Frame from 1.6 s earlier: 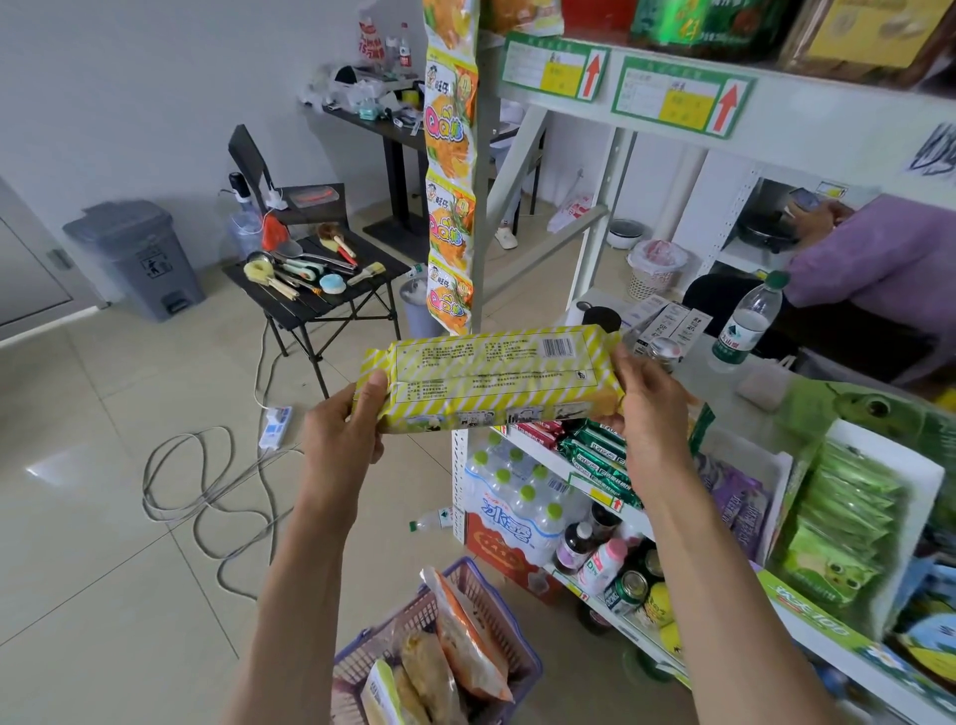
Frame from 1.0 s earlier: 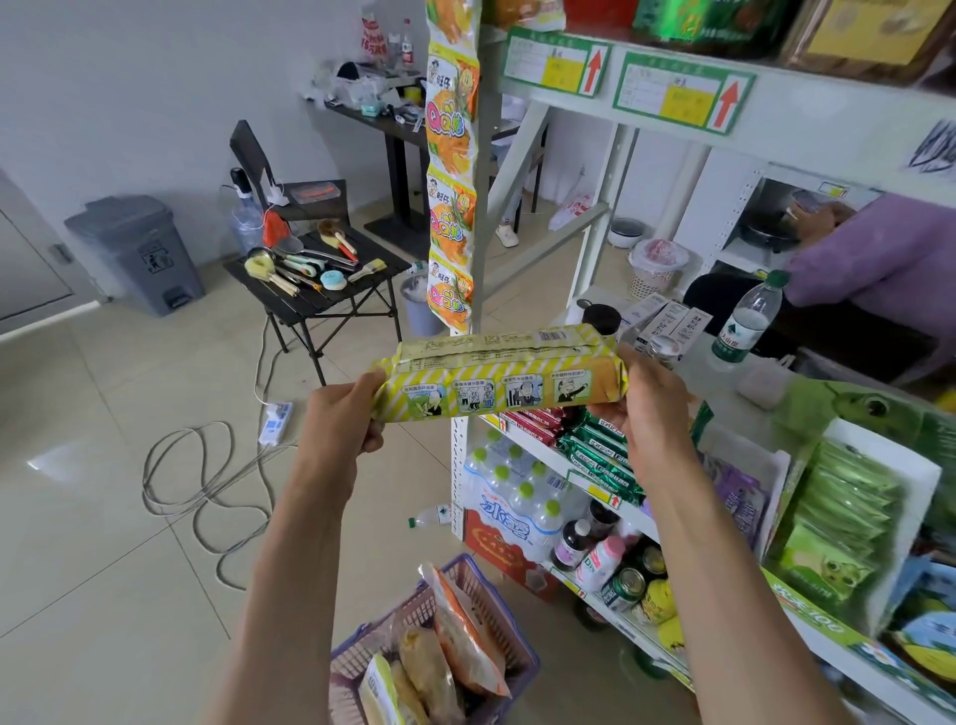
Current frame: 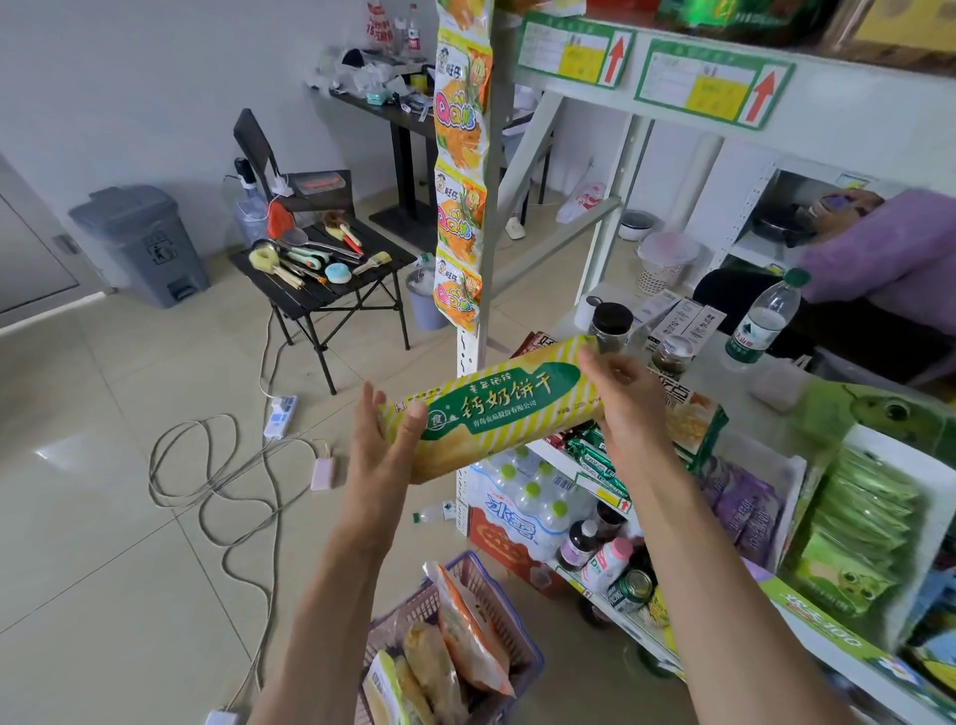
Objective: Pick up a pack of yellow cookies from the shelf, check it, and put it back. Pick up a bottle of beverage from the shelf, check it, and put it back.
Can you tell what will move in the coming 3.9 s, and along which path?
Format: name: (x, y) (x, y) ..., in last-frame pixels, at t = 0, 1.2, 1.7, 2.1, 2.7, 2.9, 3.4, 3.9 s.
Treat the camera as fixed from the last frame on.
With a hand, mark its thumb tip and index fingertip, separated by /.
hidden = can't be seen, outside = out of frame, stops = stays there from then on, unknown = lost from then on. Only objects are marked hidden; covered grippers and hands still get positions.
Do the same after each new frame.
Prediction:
yellow striped cookie pack: (496, 407) (498, 329) (507, 352) (510, 355) (498, 369) (498, 369) (498, 369) hidden
left hand: (423, 404)/(383, 383) (494, 378)/(468, 353) (503, 392)/(477, 372) (492, 403)/(475, 379) (483, 441)/(473, 426) (499, 484)/(496, 467) (547, 590)/(547, 577) (567, 580)/(564, 557)
right hand: (575, 345)/(582, 364) (547, 386)/(535, 366) (541, 385)/(535, 368) (540, 386)/(534, 370) (542, 393)/(540, 366) (542, 400)/(542, 385) (583, 562)/(575, 556) (587, 550)/(579, 541)

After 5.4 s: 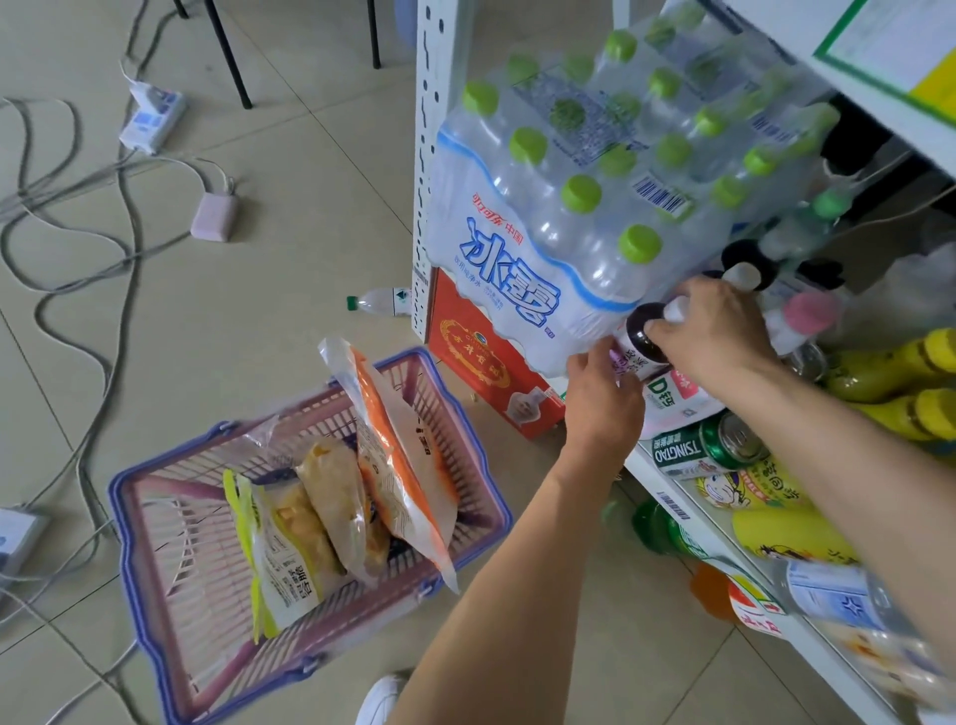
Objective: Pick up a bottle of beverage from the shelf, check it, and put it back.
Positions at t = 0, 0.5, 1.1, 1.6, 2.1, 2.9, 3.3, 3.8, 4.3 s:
dark tea bottle with purple and white label: (639, 342) (618, 385) (614, 463) (680, 537) (658, 500) (648, 469) (632, 456) (627, 449) (647, 450)
left hand: (625, 372)/(625, 349) (629, 421)/(597, 371) (591, 568)/(566, 474) outside/(621, 641) (678, 665)/(576, 561) (567, 574)/(577, 527) (537, 517)/(568, 501) (523, 488)/(562, 483) (517, 480)/(606, 538)
right hand: (654, 318)/(674, 303) (633, 354)/(647, 343) (698, 368)/(683, 395) (767, 366)/(734, 367) (725, 327)/(698, 332) (735, 316)/(736, 329) (717, 301)/(723, 322) (709, 278)/(719, 313) (746, 242)/(717, 307)

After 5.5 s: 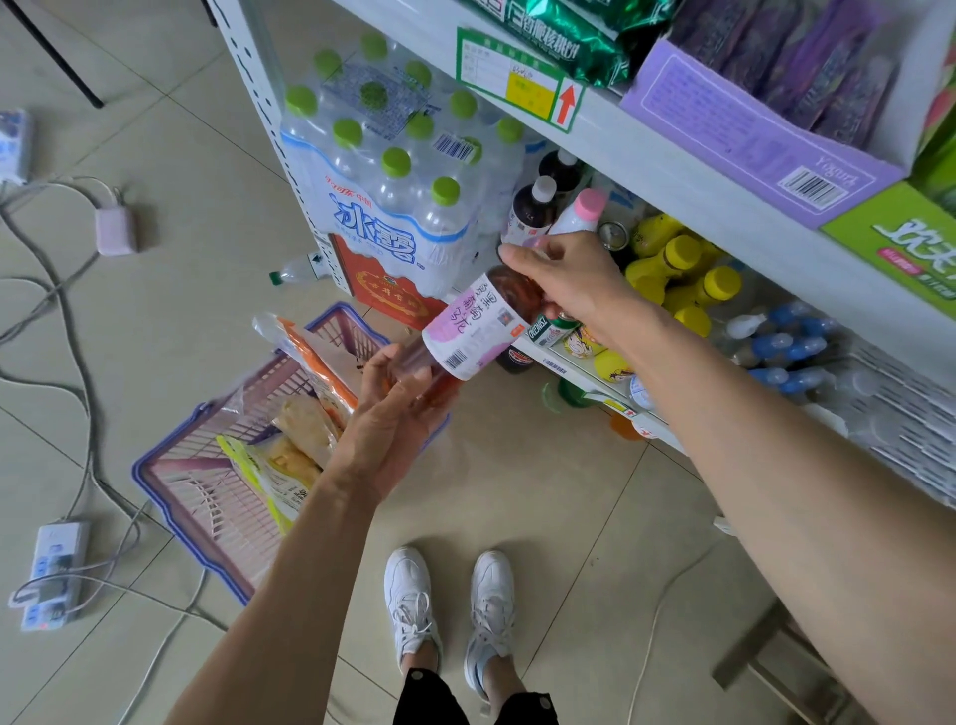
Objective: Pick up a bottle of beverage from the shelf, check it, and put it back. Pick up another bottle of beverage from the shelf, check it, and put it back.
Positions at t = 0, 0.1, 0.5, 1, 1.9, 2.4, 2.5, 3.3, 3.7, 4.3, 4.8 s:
dark tea bottle with purple and white label: (472, 329) (476, 329) (482, 325) (489, 265) stops
white AD drink bottle with pink cap: hidden hidden hidden (517, 296) (517, 296) (526, 283) (527, 286) (487, 375) stops
left hand: (441, 377)/(419, 352) (435, 372)/(416, 357) (433, 352)/(440, 340) (473, 310)/(472, 291) (488, 294)/(496, 279) unknown
right hand: (500, 245)/(528, 270) (505, 251)/(531, 276) (514, 260)/(519, 259) (493, 231)/(501, 218) (496, 230)/(488, 216) (531, 266)/(548, 244) (529, 273)/(545, 249) (524, 310)/(516, 299) (519, 273)/(505, 278) (516, 270)/(500, 275) (520, 279)/(517, 281)

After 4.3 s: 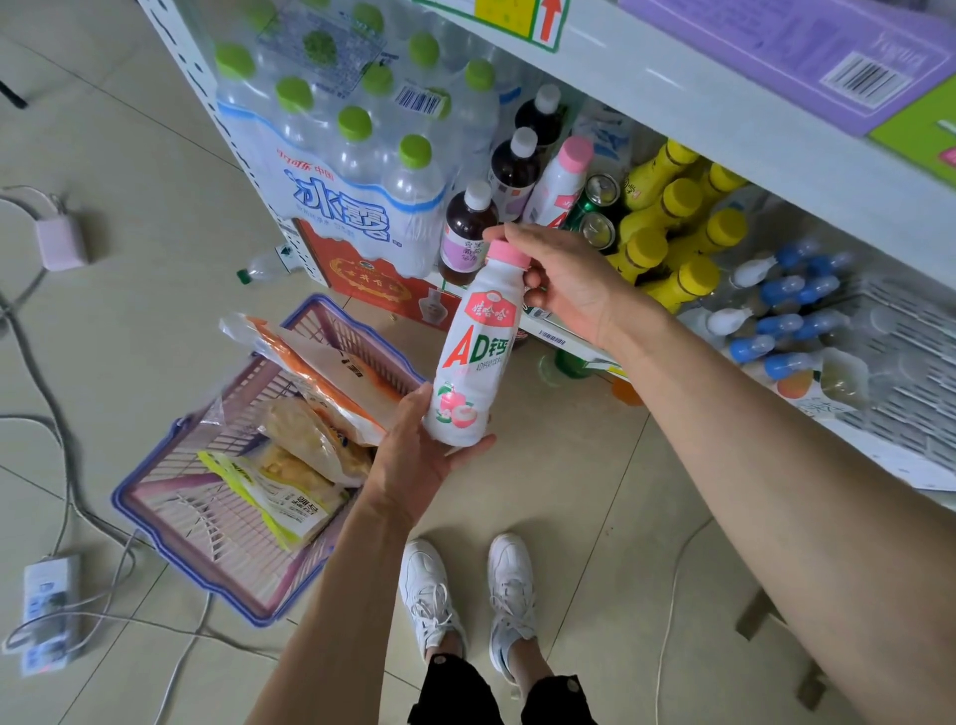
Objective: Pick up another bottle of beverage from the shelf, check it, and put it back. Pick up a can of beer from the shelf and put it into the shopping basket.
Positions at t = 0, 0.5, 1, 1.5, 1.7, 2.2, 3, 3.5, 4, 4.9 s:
white AD drink bottle with pink cap: (478, 348) (486, 347) (487, 340) (499, 347) (501, 346) (510, 335) (512, 304) (520, 239) stops
left hand: (434, 387)/(464, 389) (466, 401)/(471, 391) (437, 389)/(489, 388) (443, 387)/(514, 424) (450, 379)/(519, 422) (490, 379)/(496, 382) (519, 364)/(483, 331) (531, 305)/(505, 261) (530, 306)/(515, 263) (541, 325)/(536, 296)
right hand: (505, 232)/(487, 241) (511, 243)/(507, 245) (521, 232)/(520, 251) (508, 219)/(523, 255) (509, 214)/(528, 258) (535, 222)/(533, 254) (532, 237)/(535, 232) (524, 192)/(534, 174) (521, 222)/(528, 196) (557, 295)/(563, 249)

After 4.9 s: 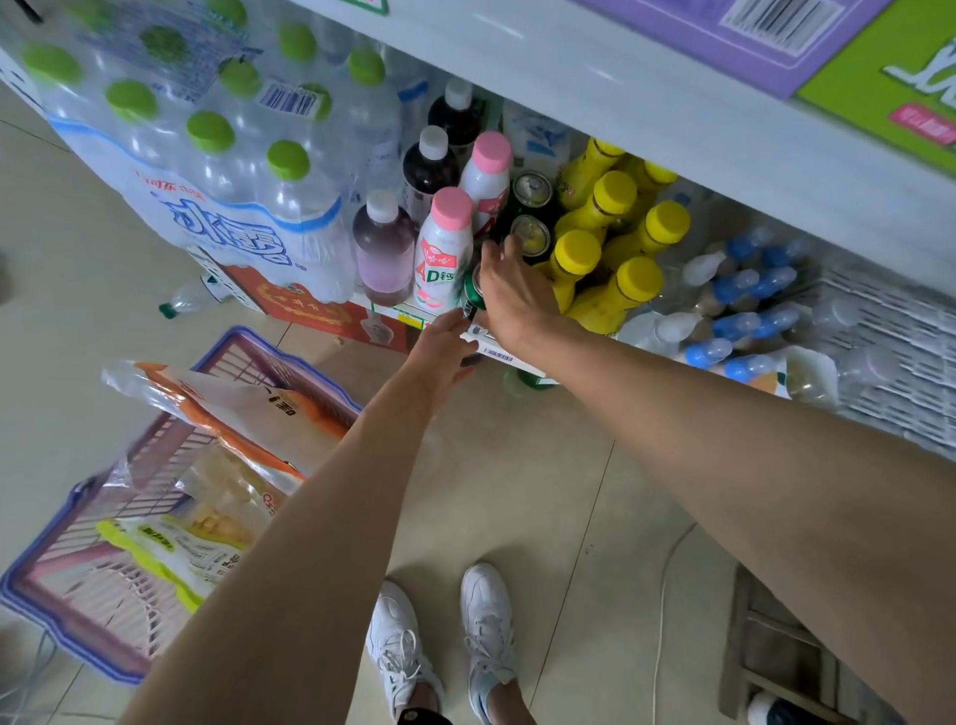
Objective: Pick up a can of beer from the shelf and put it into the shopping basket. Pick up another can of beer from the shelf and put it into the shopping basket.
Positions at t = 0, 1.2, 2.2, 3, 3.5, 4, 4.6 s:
green Tsingtao beer can: (478, 293) (398, 378) (152, 507) (198, 529) (194, 536) (184, 555) (184, 555)
green Tsingtao beer can: (527, 239) (527, 239) (527, 239) (527, 239) (527, 239) (527, 239) (508, 248)
left hand: (475, 345)/(470, 312) (374, 415)/(382, 407) (254, 502)/(196, 476) (235, 527)/(205, 543) (207, 550)/(197, 538) (276, 460)/(280, 446) (489, 343)/(485, 307)
right hand: (490, 310)/(492, 258) (427, 307)/(402, 326) (147, 537)/(161, 462) (214, 483)/(241, 496) (214, 484)/(240, 511) (298, 404)/(305, 435) (513, 252)/(515, 230)

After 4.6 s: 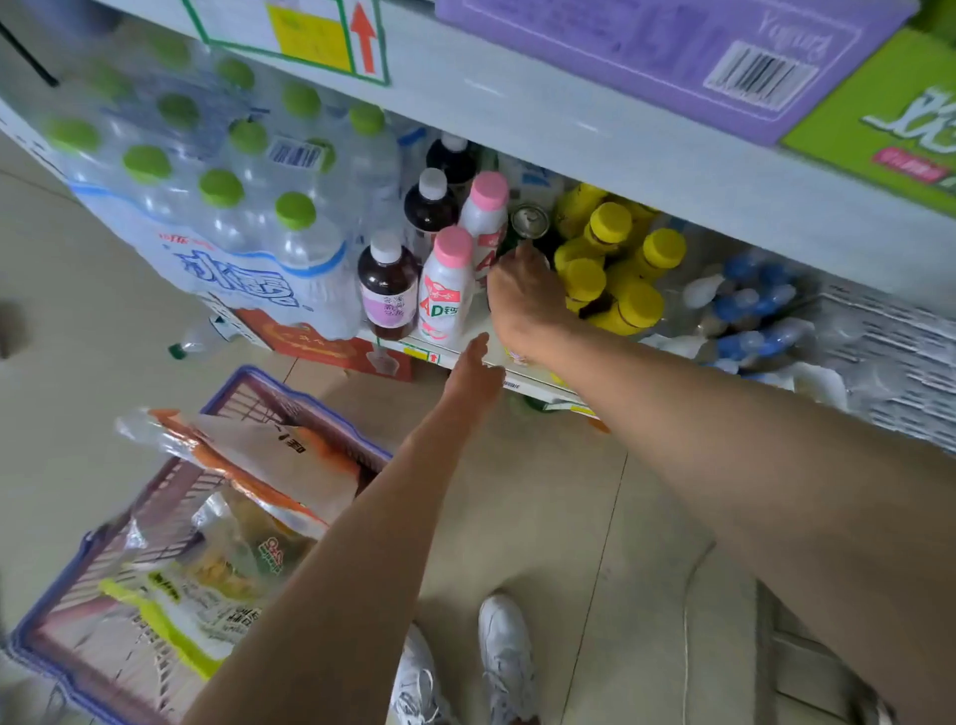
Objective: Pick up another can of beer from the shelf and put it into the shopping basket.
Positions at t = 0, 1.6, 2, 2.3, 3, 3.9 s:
green Tsingtao beer can: (508, 277) (477, 342) (442, 408) (404, 422) (406, 393) (343, 422)
left hand: (494, 373)/(489, 338) (461, 375)/(476, 378) (417, 413)/(441, 411) (366, 445)/(394, 432) (356, 486)/(342, 468) (285, 487)/(333, 466)
right hand: (514, 284)/(515, 263) (494, 346)/(492, 309) (442, 432)/(432, 373) (405, 441)/(401, 395) (408, 369)/(374, 382) (296, 412)/(311, 400)

